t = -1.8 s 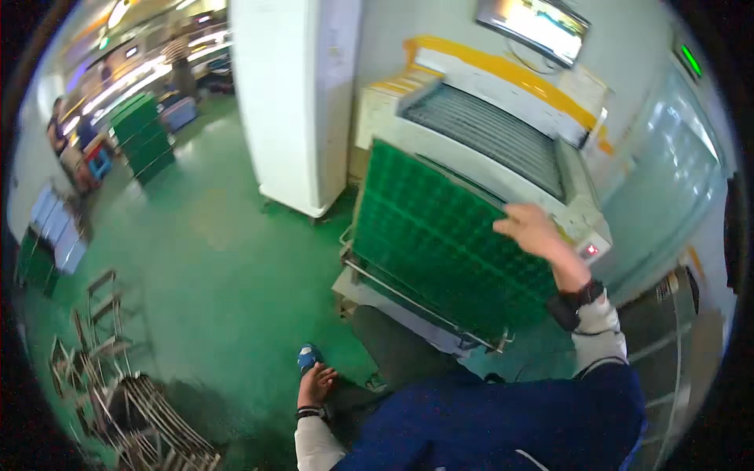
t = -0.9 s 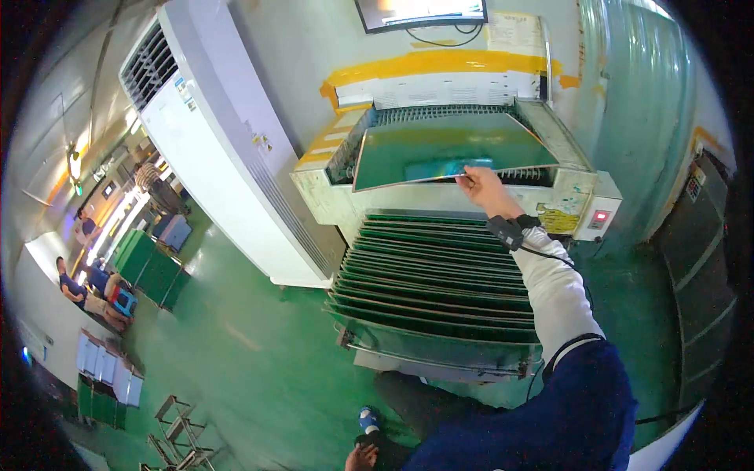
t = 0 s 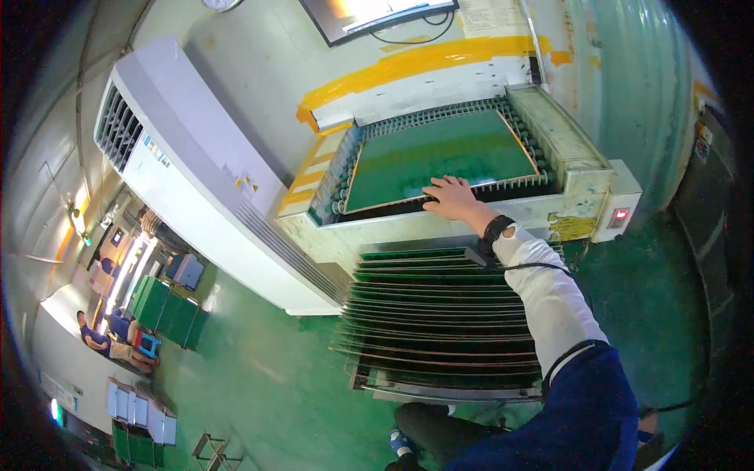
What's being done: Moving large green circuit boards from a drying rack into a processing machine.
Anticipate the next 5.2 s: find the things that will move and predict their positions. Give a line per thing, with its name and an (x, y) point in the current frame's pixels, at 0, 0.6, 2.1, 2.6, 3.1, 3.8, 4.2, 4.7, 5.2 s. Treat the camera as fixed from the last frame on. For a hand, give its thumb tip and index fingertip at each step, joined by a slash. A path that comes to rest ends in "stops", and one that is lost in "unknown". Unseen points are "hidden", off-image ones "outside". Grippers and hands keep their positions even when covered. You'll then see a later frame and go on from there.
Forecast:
large green circuit board: (436, 159) (435, 138) (434, 129) stops
large green circuit board: (438, 371) (438, 371) (438, 371) (443, 385) (444, 384) (443, 391) (444, 396) (382, 218) (440, 211)
right hand: (426, 203)/(427, 189) (423, 179)/(425, 163) (429, 410)/(414, 385) (428, 387)/(432, 379) (428, 380)/(437, 376) (426, 385)/(428, 376) (428, 380)/(430, 362) (498, 194)/(479, 178) (469, 244)/(471, 245)

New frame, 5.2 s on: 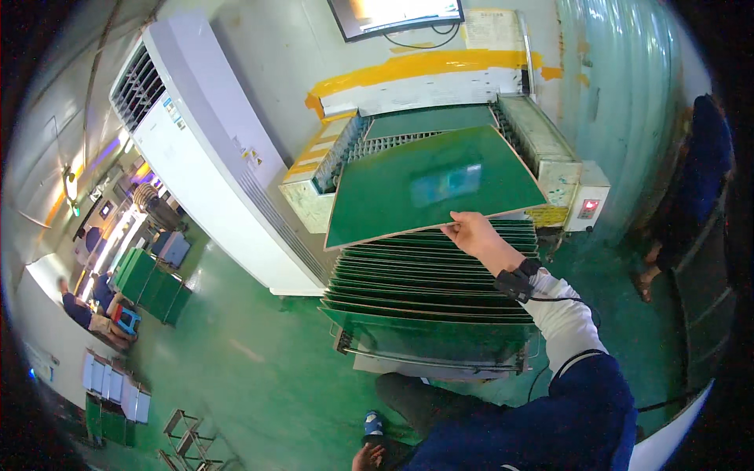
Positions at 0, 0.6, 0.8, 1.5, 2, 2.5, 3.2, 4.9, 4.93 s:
large green circuit board: (430, 183) (429, 175) (428, 175) (431, 167) (432, 165) (435, 163) (415, 154) stops
large green circuit board: (426, 338) (426, 338) (426, 338) (426, 338) (426, 338) (426, 338) (426, 338) (406, 340) (406, 339)
right hand: (453, 213)/(454, 214) (451, 206)/(443, 211) (449, 203)/(443, 209) (444, 196)/(440, 203) (447, 192)/(443, 198) (449, 190)/(444, 196) (417, 255)/(414, 264) (431, 327)/(438, 318) (431, 326)/(438, 317)

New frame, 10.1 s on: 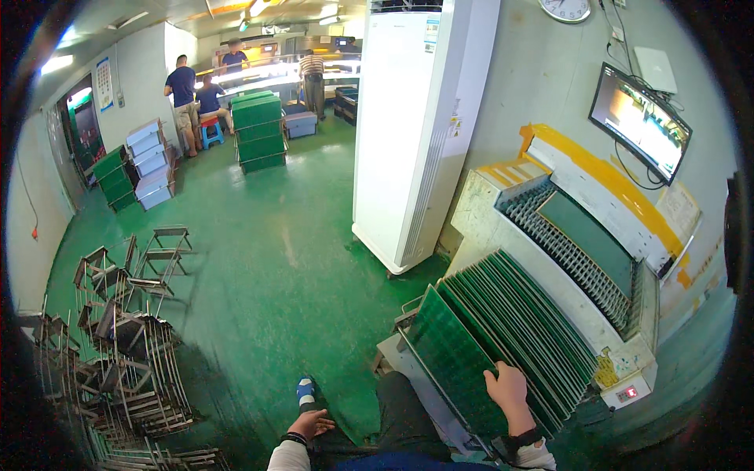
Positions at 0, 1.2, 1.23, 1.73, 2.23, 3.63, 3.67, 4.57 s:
large green circuit board: (455, 358) (454, 360) (453, 361) (453, 360) (453, 360) (451, 365) (451, 365) (476, 355)
right hand: (488, 374)/(499, 368) (489, 374)/(500, 365) (489, 374)/(500, 365) (490, 374)/(502, 364) (491, 373)/(503, 364) (487, 377)/(499, 372) (486, 379)/(498, 374) (539, 360)/(552, 359)

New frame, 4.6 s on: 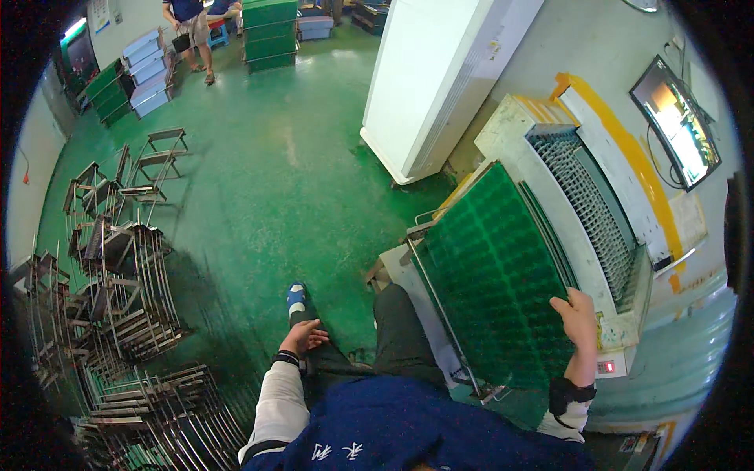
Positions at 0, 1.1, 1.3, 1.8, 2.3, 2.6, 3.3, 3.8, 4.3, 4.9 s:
large green circuit board: (501, 283) (598, 226) (599, 224) (603, 218) (605, 219) (603, 216) (606, 209) stops
right hand: (556, 302)/(567, 306) (597, 269)/(594, 271) (592, 254)/(589, 256) (584, 240)/(580, 242) (583, 234)/(575, 233) (584, 233)/(573, 232) (545, 270)/(539, 270) (510, 306)/(515, 292) (512, 303)/(520, 288) (503, 308)/(510, 303)

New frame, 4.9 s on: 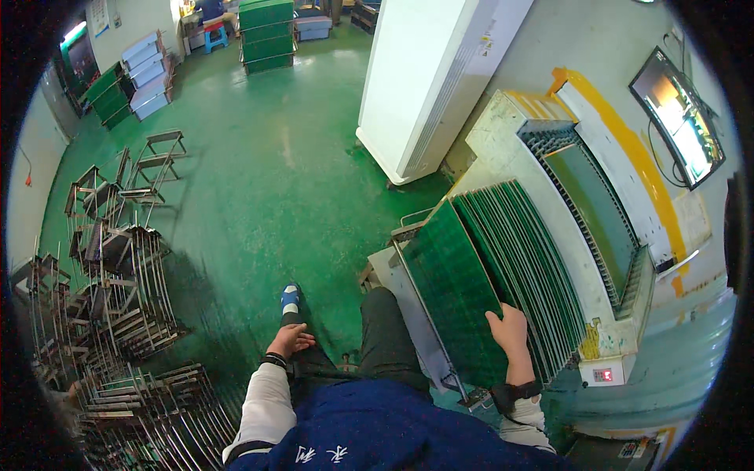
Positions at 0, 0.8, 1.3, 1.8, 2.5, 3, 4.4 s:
right hand: (490, 314)/(498, 309) (490, 313)/(499, 309) (496, 309)/(503, 286) (491, 315)/(496, 289) (486, 335)/(501, 308) (483, 345)/(493, 322) (487, 312)/(496, 312)

